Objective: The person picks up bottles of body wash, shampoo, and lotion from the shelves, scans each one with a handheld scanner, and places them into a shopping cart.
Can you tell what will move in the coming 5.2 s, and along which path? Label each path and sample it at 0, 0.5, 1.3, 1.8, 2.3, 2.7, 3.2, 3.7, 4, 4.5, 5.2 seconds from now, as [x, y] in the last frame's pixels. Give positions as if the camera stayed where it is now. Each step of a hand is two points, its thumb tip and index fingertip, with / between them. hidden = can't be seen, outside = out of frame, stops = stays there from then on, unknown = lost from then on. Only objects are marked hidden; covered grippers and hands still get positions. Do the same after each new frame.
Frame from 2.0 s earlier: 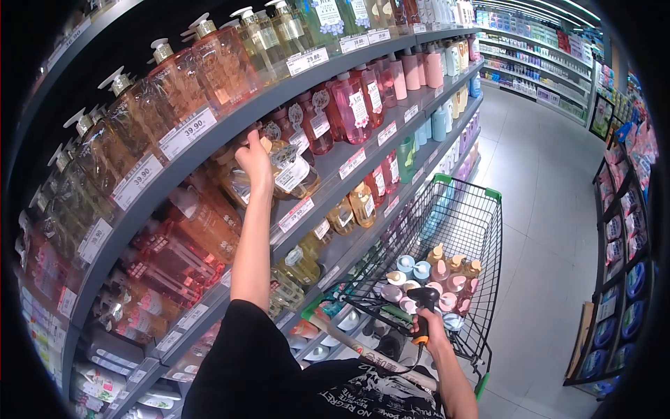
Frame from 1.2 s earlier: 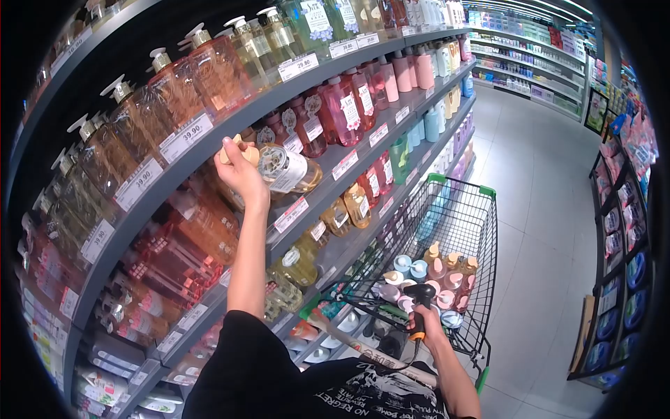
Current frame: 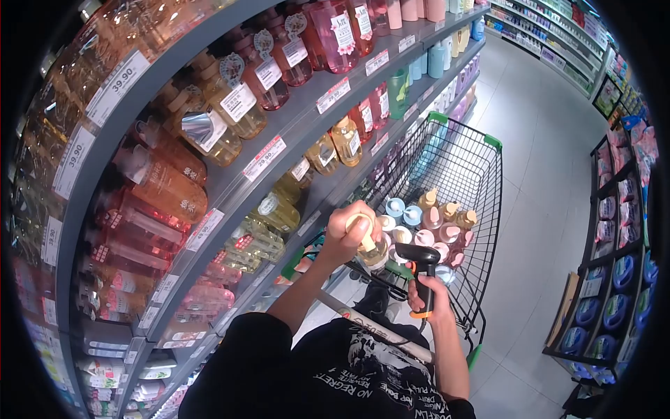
black handheld barcode scanner: [421, 261] [424, 258] [428, 254] [429, 253] [430, 252] [428, 253] [418, 256] [415, 262] [409, 270] [377, 287] [355, 315]
black and green shopping cart: [434, 215] [434, 215] [434, 215] [434, 215] [434, 215] [434, 215] [434, 216] [435, 216] [430, 222] [417, 237] [399, 254]
yellow pump bottle with white label: [370, 245] [374, 224] [398, 176] [402, 186] [404, 211] [390, 224] stops
left hand: [366, 222]/[371, 227] [393, 193]/[384, 190] [411, 129]/[408, 135] [423, 150]/[418, 153] [415, 200]/[415, 196] [407, 211]/[408, 202] [369, 258]/[370, 248] [368, 263]/[368, 254] [366, 269]/[366, 259] [348, 281]/[350, 272] [327, 295]/[332, 284]
right hand: [423, 277]/[409, 268] [421, 274]/[412, 265] [423, 267]/[416, 260] [424, 267]/[417, 259] [425, 265]/[418, 259] [424, 268]/[417, 260] [413, 274]/[411, 266] [406, 280]/[409, 274] [400, 288]/[404, 286] [375, 305]/[371, 295] [354, 330]/[351, 320]

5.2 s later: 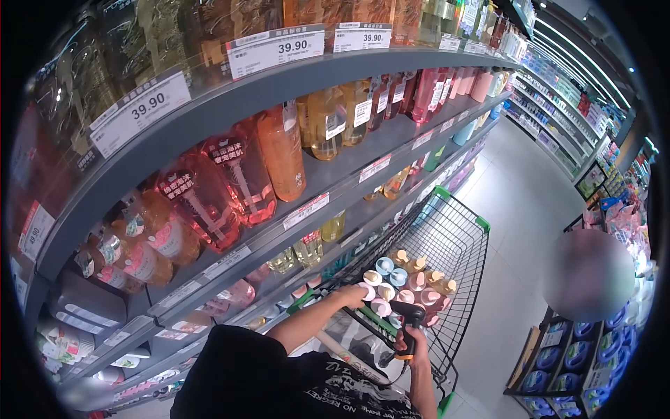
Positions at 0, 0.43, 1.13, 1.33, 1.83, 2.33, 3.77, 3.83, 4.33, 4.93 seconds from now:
black handheld barcode scanner: [409, 316] [399, 330] [380, 338] [379, 337] [383, 339] [387, 339] [395, 372] [401, 365] [401, 354] [397, 349]
black and green shopping cart: [417, 281] [412, 289] [405, 294] stops
clear red pump bottle: [201, 204] [201, 204] [201, 204] [201, 204] [205, 211] [204, 219] [356, 331] [371, 318] [423, 246] [404, 256]
left hand: [361, 306]/[363, 297] [354, 315]/[357, 306] [309, 309]/[315, 293] [244, 248]/[239, 229] [181, 157]/[169, 153] [191, 182]/[171, 184] [349, 309]/[346, 304] [374, 298]/[366, 293] [429, 229]/[425, 227] [408, 254]/[408, 244]
right hand: [410, 328]/[403, 322] [397, 342]/[392, 337] [381, 349]/[375, 345] [381, 349]/[375, 345] [383, 350]/[379, 346] [383, 351]/[381, 350] [394, 399]/[388, 380] [397, 391]/[392, 377] [393, 371]/[392, 364] [395, 363]/[392, 353]

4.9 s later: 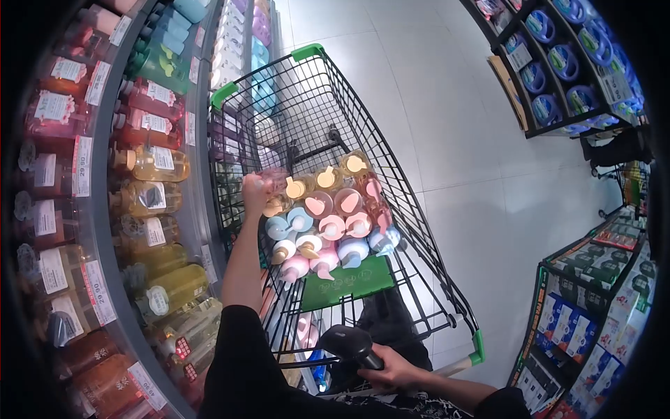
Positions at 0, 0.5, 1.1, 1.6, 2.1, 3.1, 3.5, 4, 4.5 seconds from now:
black handheld barcode scanner: [351, 346] [353, 348] [283, 387] [287, 388] [289, 387] [352, 404] [368, 360] [370, 336] [365, 335]
clear red pump bottle: outside outside outside outside outside outside [211, 244] [283, 163] [291, 164]
left hand: [268, 180]/[256, 172] [239, 270]/[227, 259] outside unknown
right hand: [359, 375]/[352, 352] [360, 371]/[353, 358] [301, 400]/[293, 385] [303, 398]/[301, 389] [303, 397]/[302, 387] outside/[363, 411] [382, 385]/[374, 375] [382, 366]/[373, 356] [376, 364]/[368, 354]

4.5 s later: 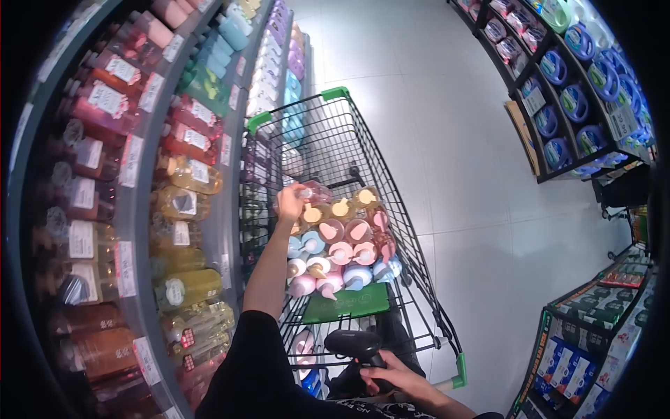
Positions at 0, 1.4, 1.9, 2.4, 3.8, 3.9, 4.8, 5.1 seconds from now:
black handheld barcode scanner: [356, 347] [333, 378] [335, 392] [336, 401] [360, 403] [367, 395] [374, 378] [370, 385]
black and green shopping cart: [337, 230] [319, 272] [336, 264] stops
clear red pump bottle: [312, 195] [308, 221] stops
clear pale pink bottle: hidden outside outside outside [257, 410] [265, 346] [338, 220] [335, 219]
left hand: [302, 196]/[302, 187] [264, 406]/[264, 406] outside outside [210, 408]/[220, 402] [225, 327]/[232, 322] [343, 226]/[334, 216] [298, 311]/[297, 300]
right hand: [361, 374]/[357, 366] [344, 389]/[345, 386] [347, 405]/[345, 397] [346, 415]/[340, 402] outside/[362, 415] outside/[366, 408] [375, 404]/[374, 390] [376, 409]/[377, 396]

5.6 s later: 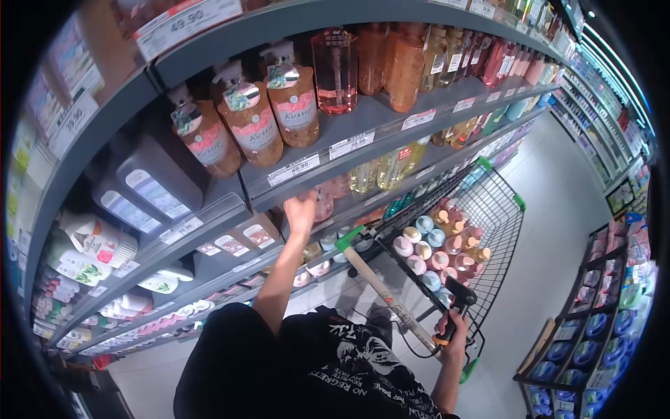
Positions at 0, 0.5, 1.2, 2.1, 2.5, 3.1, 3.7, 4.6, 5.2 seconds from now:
black handheld barcode scanner: [460, 296] [463, 306] [435, 318] [462, 295] [458, 293] [461, 293] [450, 300] [382, 351] [335, 377]
black and green shopping cart: [448, 246] [448, 246] [448, 246] [448, 246] [448, 246] [448, 246] [451, 248] [403, 282] [379, 303]
clear pale pink bottle: [319, 202] [313, 207] [374, 245] [509, 204] [495, 244] [413, 313] stops
left hand: [311, 192]/[306, 183] [311, 190]/[305, 196] [358, 218]/[346, 199] [514, 185]/[509, 183] [507, 239]/[502, 236] [446, 253]/[446, 249] [396, 250]/[381, 253] [326, 293]/[324, 289] [282, 316]/[284, 312]
right hand: [453, 312]/[451, 306] [456, 319]/[453, 323] [425, 349]/[426, 332] [453, 308]/[452, 306] [455, 305]/[452, 304] [454, 302]/[451, 301] [444, 306]/[439, 305] [376, 357]/[374, 352] [330, 383]/[330, 378]

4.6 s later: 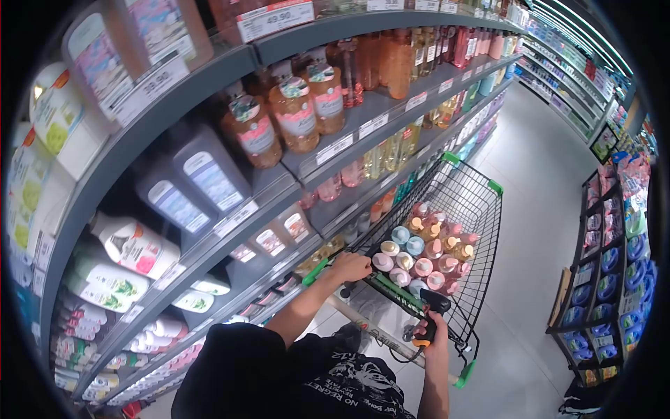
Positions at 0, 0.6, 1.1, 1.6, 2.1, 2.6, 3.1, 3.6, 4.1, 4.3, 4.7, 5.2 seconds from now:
black handheld barcode scanner: [434, 306] [400, 344] [383, 363] [346, 359] [362, 358] [329, 366] [340, 373] [399, 381] [397, 374] [399, 372] [383, 362] [381, 359]
black and green shopping cart: [429, 251] [414, 274] [400, 291] stops
large lavender pump bottle: [171, 197] [171, 197] [171, 197] [177, 214] [161, 246] [191, 342] [248, 372] [349, 325] [362, 303] [364, 300] [360, 310] [360, 310]
left hand: [368, 270]/[365, 268] [332, 302]/[332, 298] [171, 241]/[148, 223] [155, 159]/[132, 157] [130, 224]/[122, 225] [136, 325]/[132, 313] [228, 369]/[216, 355] [364, 320]/[361, 313] [379, 323]/[394, 318] [376, 320]/[387, 312] [327, 284]/[333, 273] [191, 144]/[165, 134]
right hand: [432, 313]/[428, 310] [396, 351]/[394, 348] [371, 374]/[374, 371] [341, 379]/[341, 370] [352, 375]/[352, 366] [325, 394]/[324, 374] [343, 390]/[328, 378] [393, 389]/[388, 377] [387, 382]/[385, 371] [387, 382]/[387, 371] [375, 373]/[373, 365] [374, 368]/[371, 359]

